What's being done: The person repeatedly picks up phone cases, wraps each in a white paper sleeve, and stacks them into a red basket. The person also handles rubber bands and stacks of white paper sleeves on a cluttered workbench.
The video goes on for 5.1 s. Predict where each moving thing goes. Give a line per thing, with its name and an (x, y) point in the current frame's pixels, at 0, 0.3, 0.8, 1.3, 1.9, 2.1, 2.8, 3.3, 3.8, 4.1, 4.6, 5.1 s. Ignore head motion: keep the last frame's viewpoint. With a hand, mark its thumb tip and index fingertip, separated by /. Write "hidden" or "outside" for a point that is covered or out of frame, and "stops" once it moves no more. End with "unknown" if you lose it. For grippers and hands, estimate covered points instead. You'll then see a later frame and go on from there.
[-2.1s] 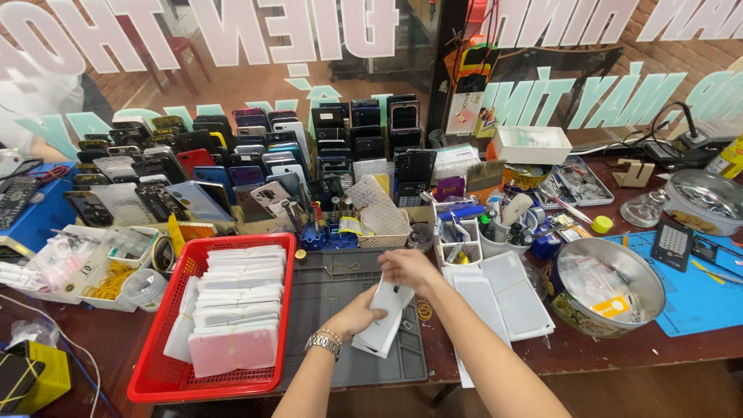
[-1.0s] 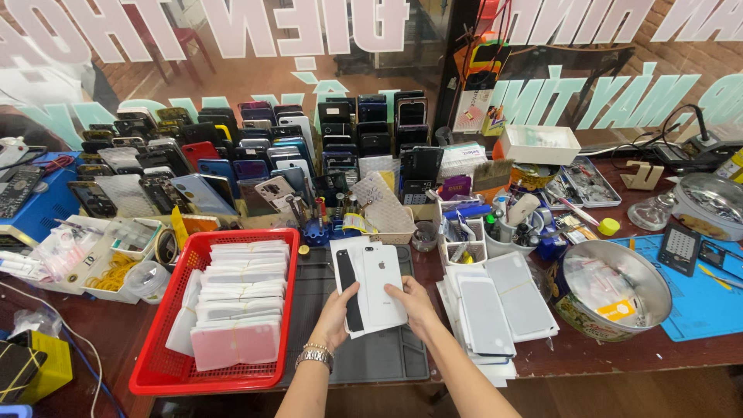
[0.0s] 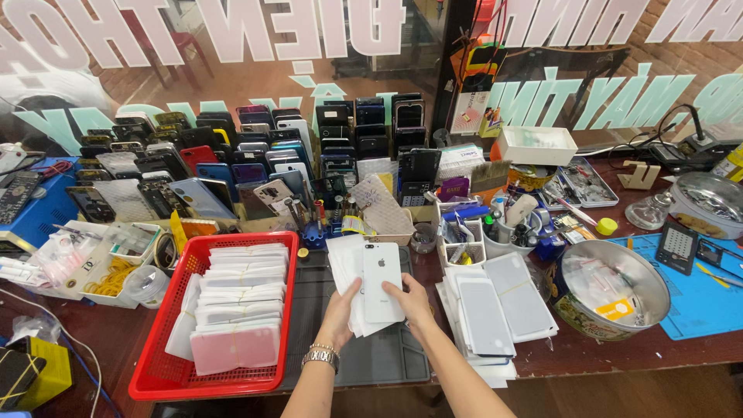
white phone back cover: (382, 282) (398, 286) (406, 291) (407, 284) (407, 284) (407, 284) (407, 284) (407, 284) (407, 284) hidden hidden hidden
gold phone back cover: hidden hidden hidden hidden (339, 295) (349, 295) (393, 298) (397, 292) (372, 302) (405, 287) (407, 296) (412, 295)
white paper sleeve: (352, 284) (348, 289) (355, 298) (363, 295) (397, 285) (377, 297) (356, 305) (354, 305) (338, 293) (352, 305) (356, 305) (352, 295)
left hand: (354, 279)/(364, 277) (345, 287)/(353, 283) (344, 295)/(350, 292) (346, 285)/(356, 285) (331, 287)/(339, 285) (340, 287)/(352, 288) (353, 298)/(344, 295) (349, 312)/(338, 313) (341, 294)/(345, 290) (347, 300)/(352, 302) (351, 302)/(353, 303) (345, 288)/(352, 288)
right hand: (384, 286)/(388, 280) (403, 289)/(401, 285) (409, 297)/(422, 285) (367, 291)/(370, 291) (402, 285)/(404, 280) (380, 293)/(383, 288) (400, 294)/(399, 294) (400, 290)/(402, 286) (375, 297)/(375, 293) (410, 283)/(420, 275) (415, 293)/(430, 275) (358, 309)/(359, 307)

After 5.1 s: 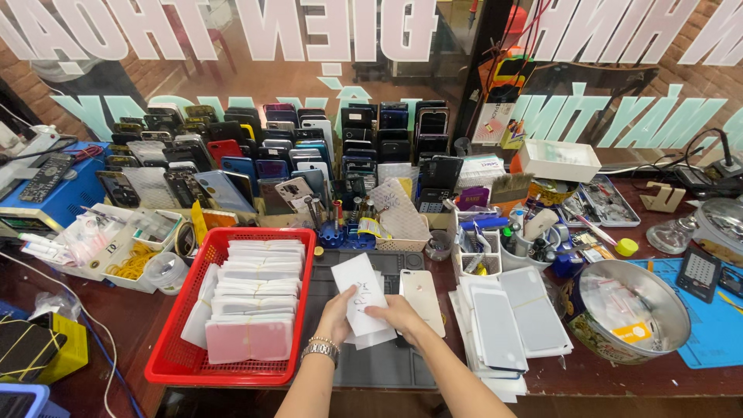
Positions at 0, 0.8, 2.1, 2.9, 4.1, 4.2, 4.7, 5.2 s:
gold phone back cover: (421, 301) (421, 301) (421, 301) (421, 301) (415, 300) (416, 299) (404, 227) (389, 241)
white paper sleeve: hidden (358, 282) (359, 304) (354, 317) (362, 317) stops
white paper sleeve: (361, 296) (342, 314) (333, 306) (315, 303) stops
left hand: (355, 288)/(361, 289) (337, 299)/(338, 303) (331, 299)/(318, 286) (345, 325)/(334, 297) (358, 290)/(357, 299) (360, 294)/(360, 299) (376, 296)/(376, 294) (372, 294)/(375, 292)
right hand: (367, 310)/(367, 309) (371, 310)/(370, 296) (369, 317)/(382, 301) (368, 313)/(373, 303) (411, 308)/(434, 295) (414, 310)/(438, 294) (413, 241)/(416, 241) (398, 255)/(400, 254)

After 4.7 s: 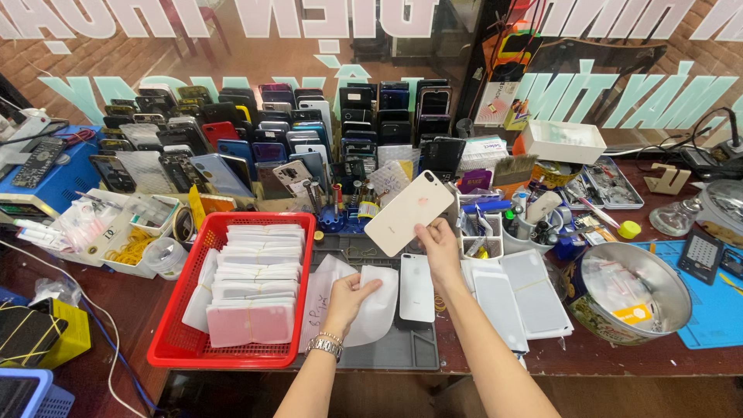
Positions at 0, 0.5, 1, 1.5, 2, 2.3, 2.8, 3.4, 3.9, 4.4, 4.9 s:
gold phone back cover: (409, 214) (393, 228) (384, 241) (375, 263) hidden hidden hidden hidden hidden hidden hidden
white paper sleeve: (371, 304) (365, 306) (356, 307) (357, 318) (352, 292) (363, 274) (361, 280) (368, 264) stops
white paper sleeve: hidden hidden hidden hidden hidden hidden hidden (332, 275) (364, 279) (359, 267) (363, 294)
left hand: (380, 283)/(380, 281) (376, 281)/(379, 279) (364, 272)/(372, 277) (366, 272)/(375, 278) (344, 256)/(353, 260) (351, 276)/(348, 269) (310, 284)/(313, 241) (338, 277)/(336, 267) (352, 262)/(358, 265) (367, 262)/(354, 256) (357, 273)/(360, 279)
right hand: (417, 228)/(420, 228) (402, 242)/(404, 241) (396, 248)/(398, 245) (390, 249)/(387, 236) (378, 287)/(382, 282) (381, 281)/(387, 276) (370, 281)/(379, 266) (314, 299)/(309, 298) (384, 278)/(377, 279) (379, 292)/(383, 282) (411, 286)/(435, 275)

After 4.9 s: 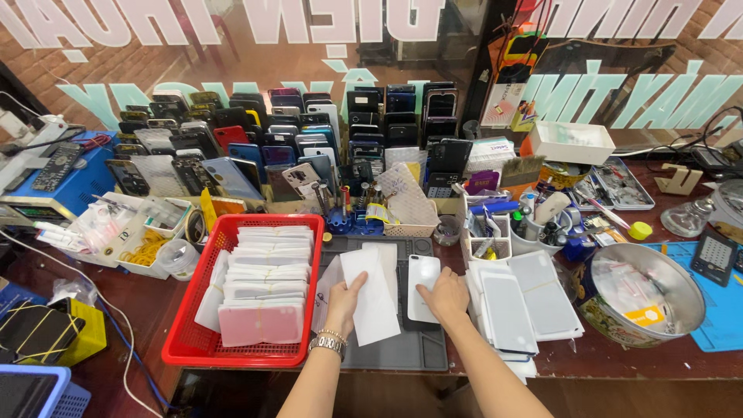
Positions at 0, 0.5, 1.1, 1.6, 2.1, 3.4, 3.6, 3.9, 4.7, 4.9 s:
white phone back cover: (423, 287) (428, 236) (409, 221) (415, 216) (401, 223) (380, 265) hidden hidden hidden hidden
white paper sleeve: (370, 296) (382, 291) (407, 296) (404, 303) (401, 307) (393, 308) (385, 302) (377, 287) (384, 262) (384, 262)
white paper sleeve: (326, 291) (326, 291) (326, 291) (326, 291) (326, 291) (326, 291) (326, 291) (326, 291) (344, 259) (370, 267)
left hand: (365, 275)/(368, 281) (382, 286)/(381, 289) (391, 288)/(392, 295) (392, 291)/(391, 294) (392, 291)/(393, 293) (374, 276)/(382, 285) (376, 277)/(382, 285) (360, 273)/(362, 276) (345, 278)/(340, 282) (355, 264)/(357, 273)
right hand: (419, 288)/(443, 278) (440, 237)/(443, 232) (421, 229)/(423, 219) (427, 224)/(428, 217) (414, 229)/(414, 215) (397, 249)/(391, 237) (393, 262)/(389, 261) (386, 305)/(387, 302) (380, 269)/(383, 270) (380, 258)/(374, 257)

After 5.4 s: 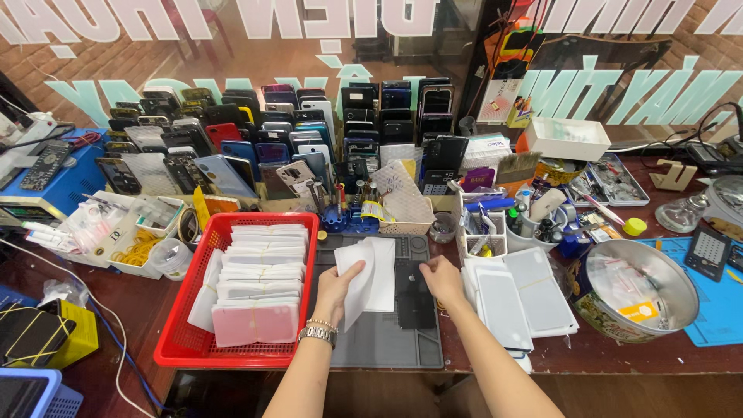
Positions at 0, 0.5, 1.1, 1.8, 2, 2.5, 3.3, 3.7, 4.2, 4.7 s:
black phone back cover: (413, 295) (414, 295) (408, 217) (394, 236) (397, 245) (380, 267) hidden hidden hidden hidden
white paper sleeve: (354, 284) (362, 299) (374, 297) (380, 304) (374, 305) (376, 309) (377, 274) (376, 276) (369, 267) (370, 283)
left hand: (361, 263)/(362, 264) (360, 271)/(363, 271) (385, 284)/(386, 284) (381, 279)/(381, 285) (378, 278)/(380, 284) (376, 273)/(377, 280) (357, 275)/(352, 276) (370, 287)/(362, 284) (359, 264)/(364, 261) (367, 273)/(378, 266)
right hand: (419, 263)/(430, 262) (400, 295)/(430, 273) (428, 215)/(431, 205) (409, 230)/(410, 218) (409, 234)/(409, 224) (391, 259)/(388, 255) (393, 277)/(399, 268) (387, 289)/(395, 273) (379, 275)/(378, 267) (406, 242)/(387, 262)

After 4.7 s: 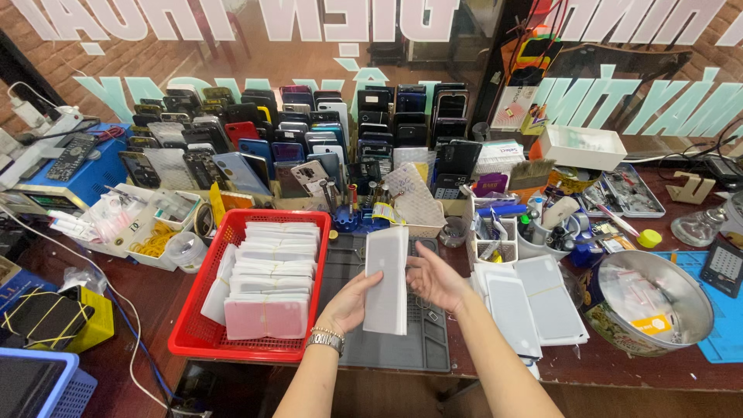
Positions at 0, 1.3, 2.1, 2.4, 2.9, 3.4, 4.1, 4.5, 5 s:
white paper sleeve: (385, 280) (264, 278) (249, 325) (253, 328) (254, 322) (268, 311) (249, 309) (260, 311) (260, 311)
left hand: (380, 272)/(391, 266) (241, 274)/(238, 261) (231, 293)/(217, 311) (245, 296)/(204, 302) (265, 298)/(237, 338) (262, 291)/(242, 321) (270, 270)/(225, 294) (370, 246)/(369, 236) (460, 286)/(463, 290)
right hand: (420, 243)/(400, 263) (295, 269)/(303, 250) (278, 337)/(272, 295) (280, 337)/(270, 294) (262, 307)/(275, 260) (267, 290)/(277, 264) (285, 286)/(283, 266) (374, 268)/(377, 249) (480, 305)/(520, 274)

